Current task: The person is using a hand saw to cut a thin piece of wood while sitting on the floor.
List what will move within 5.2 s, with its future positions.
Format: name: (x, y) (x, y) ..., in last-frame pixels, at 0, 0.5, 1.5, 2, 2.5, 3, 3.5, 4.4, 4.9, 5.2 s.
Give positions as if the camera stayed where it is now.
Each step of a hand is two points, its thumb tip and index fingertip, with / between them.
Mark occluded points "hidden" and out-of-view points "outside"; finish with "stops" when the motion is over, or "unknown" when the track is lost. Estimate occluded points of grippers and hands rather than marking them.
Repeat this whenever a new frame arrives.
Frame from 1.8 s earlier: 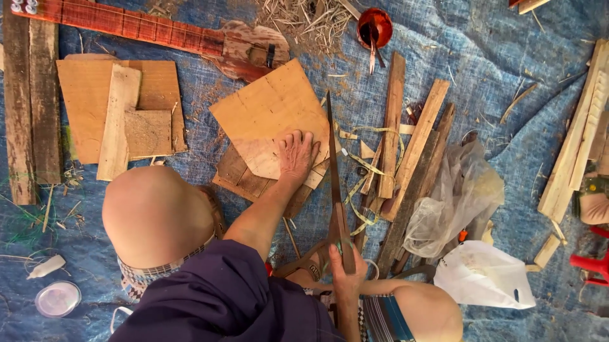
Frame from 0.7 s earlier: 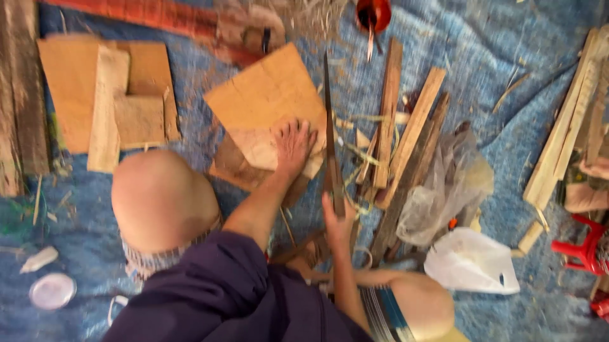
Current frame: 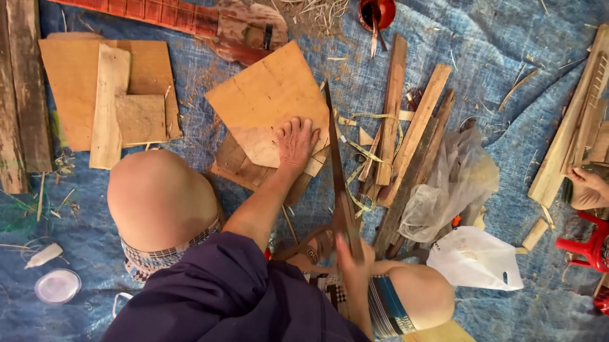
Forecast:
hand saw with wooden handle: (339, 179) (334, 156) (333, 152) (335, 165) (338, 179) (338, 187) (336, 180) (336, 174) (335, 176) (340, 182)
left hand: (317, 130)/(306, 124) (315, 133)/(304, 127) (319, 131)/(307, 129) (319, 131)/(306, 129) (318, 131)/(306, 125) (318, 132)/(306, 127) (320, 129)/(306, 130) (317, 128)/(306, 122) (320, 126)/(306, 124) (315, 144)/(311, 128)
right hand: (340, 239)/(342, 251) (333, 209)/(333, 211) (332, 207)/(328, 218) (336, 219)/(333, 239) (338, 247)/(336, 246) (338, 257)/(338, 257) (337, 241)/(336, 265) (337, 240)/(336, 252) (330, 238)/(331, 252) (332, 239)/(330, 246)

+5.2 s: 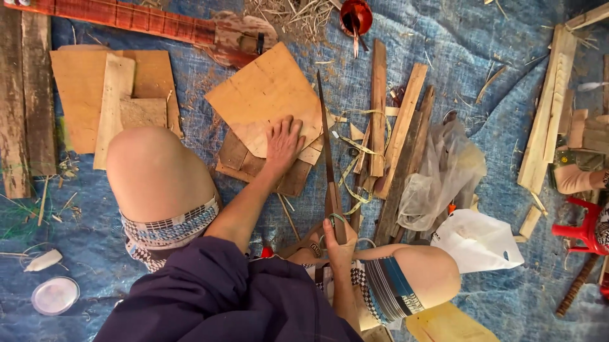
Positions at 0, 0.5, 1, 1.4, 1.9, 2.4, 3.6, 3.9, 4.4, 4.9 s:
hand saw with wooden handle: (329, 163) (344, 169) (354, 175) (367, 176) (389, 154) (390, 160) (340, 169) (353, 172) (375, 167) (371, 166)
thin plywood piece with angled corners: (267, 100) (278, 102) (280, 104) (281, 104) (284, 101) (285, 101) (283, 98) (283, 98) (284, 96) (283, 93)
left hand: (305, 138)/(300, 122) (303, 160)/(302, 130) (293, 159)/(297, 130) (285, 151)/(296, 130) (287, 150)/(296, 129) (288, 150)/(295, 129) (284, 138)/(296, 126) (286, 140)/(297, 126) (281, 142)/(297, 123) (284, 150)/(295, 125)
right hand: (326, 218)/(324, 226) (338, 216)/(339, 228) (359, 212)/(357, 222) (378, 200)/(372, 194) (446, 154)/(406, 138) (417, 173)/(406, 153) (320, 223)/(324, 215) (353, 205)/(349, 206) (399, 186)/(392, 188) (382, 197)/(380, 194)

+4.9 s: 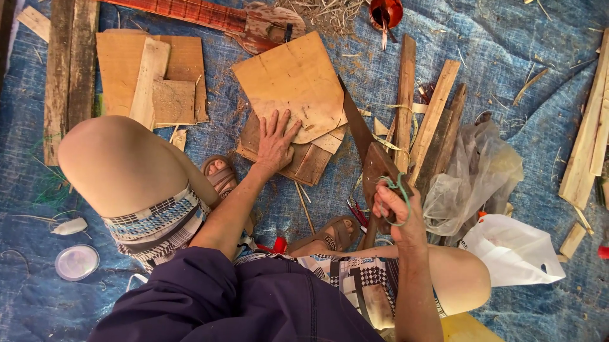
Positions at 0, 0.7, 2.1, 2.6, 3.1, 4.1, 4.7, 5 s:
hand saw with wooden handle: (369, 154) (361, 135) (344, 124) (340, 95) (345, 107) (339, 96) (342, 59) (349, 87)
thin plywood piece with angled corners: (290, 88) (287, 95) (282, 87) (279, 77) (277, 76) (279, 69) (272, 71) (276, 75)
left hand: (290, 146)/(301, 121) (247, 103)/(244, 102) (253, 96)/(237, 86) (320, 102)/(315, 99) (320, 99)/(313, 94) (321, 93)/(314, 86) (320, 97)/(314, 97) (321, 104)/(315, 103)
right hand: (380, 187)/(379, 186) (359, 193)/(362, 195) (347, 183)/(348, 185) (340, 173)/(339, 183) (353, 201)/(352, 207) (346, 193)/(344, 199) (350, 162)/(349, 175) (374, 178)/(374, 182)

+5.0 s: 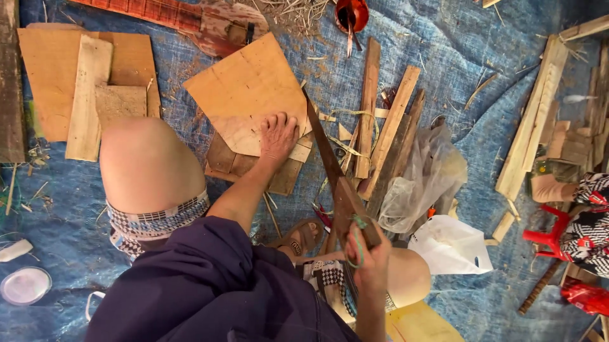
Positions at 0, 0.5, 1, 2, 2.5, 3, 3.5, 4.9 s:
hand saw with wooden handle: (335, 176) (375, 193) (365, 193) (399, 218) stops
thin plywood piece with angled corners: (249, 95) (265, 102) (269, 107) (301, 114) (301, 140) (314, 138) (328, 122) (324, 139)
left hand: (298, 126)/(291, 125) (299, 163)/(301, 138) (296, 152)/(304, 140) (323, 32)/(334, 28) (325, 72)/(339, 72) (297, 47)/(296, 33) (292, 65)/(293, 77) (290, 72)/(289, 87)
right hand: (353, 228)/(353, 231) (341, 189)/(350, 192) (314, 205)/(328, 196) (347, 179)/(345, 172) (330, 191)/(329, 174) (336, 188)/(336, 173) (343, 179)/(346, 166) (409, 145)/(400, 138)

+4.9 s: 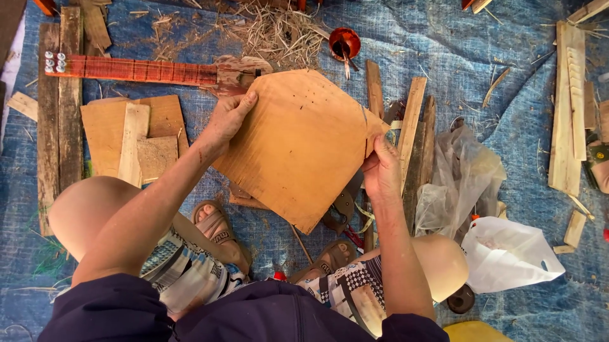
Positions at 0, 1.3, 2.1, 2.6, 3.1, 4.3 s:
hand saw with wooden handle: (350, 195) (348, 175) (346, 182) (317, 178) (310, 175) (308, 177)
thin plywood piece with angled corners: (297, 147) (267, 153) (266, 156) (269, 156) (265, 154) (259, 154)
left hand: (252, 93)/(257, 108) (237, 126)/(232, 124) (248, 132)/(228, 116) (253, 132)/(235, 113) (254, 130)/(237, 109) (296, 157)/(290, 142)
right hand: (381, 136)/(371, 132) (324, 228)/(330, 219) (379, 214)/(374, 231) (345, 222)/(341, 234) (339, 222)/(336, 234) (328, 233)/(331, 235)

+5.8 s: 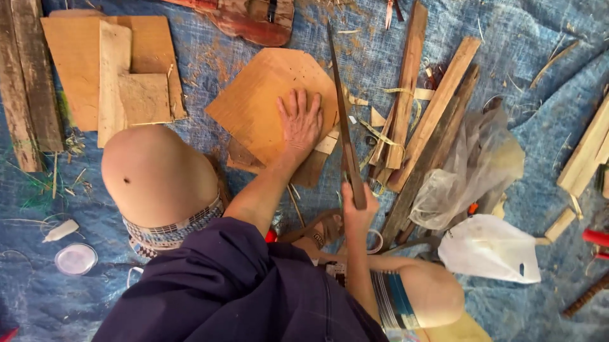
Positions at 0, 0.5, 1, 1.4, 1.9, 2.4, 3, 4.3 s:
hand saw with wooden handle: (344, 123) (342, 117) (340, 110) (341, 116) (343, 119) (340, 141) (339, 173) (330, 132)
left hand: (320, 110)/(317, 95) (320, 109)/(316, 94) (322, 116)/(321, 102) (322, 118)/(321, 104) (323, 122)/(323, 109) (321, 115)/(320, 102) (321, 123)/(323, 110) (317, 117)/(314, 101)
right hand: (348, 181)/(347, 194) (339, 175)/(337, 182) (336, 168)/(336, 181) (339, 170)/(337, 186) (339, 177)/(336, 183) (336, 202)/(336, 208) (328, 241)/(329, 251) (324, 187)/(324, 200)

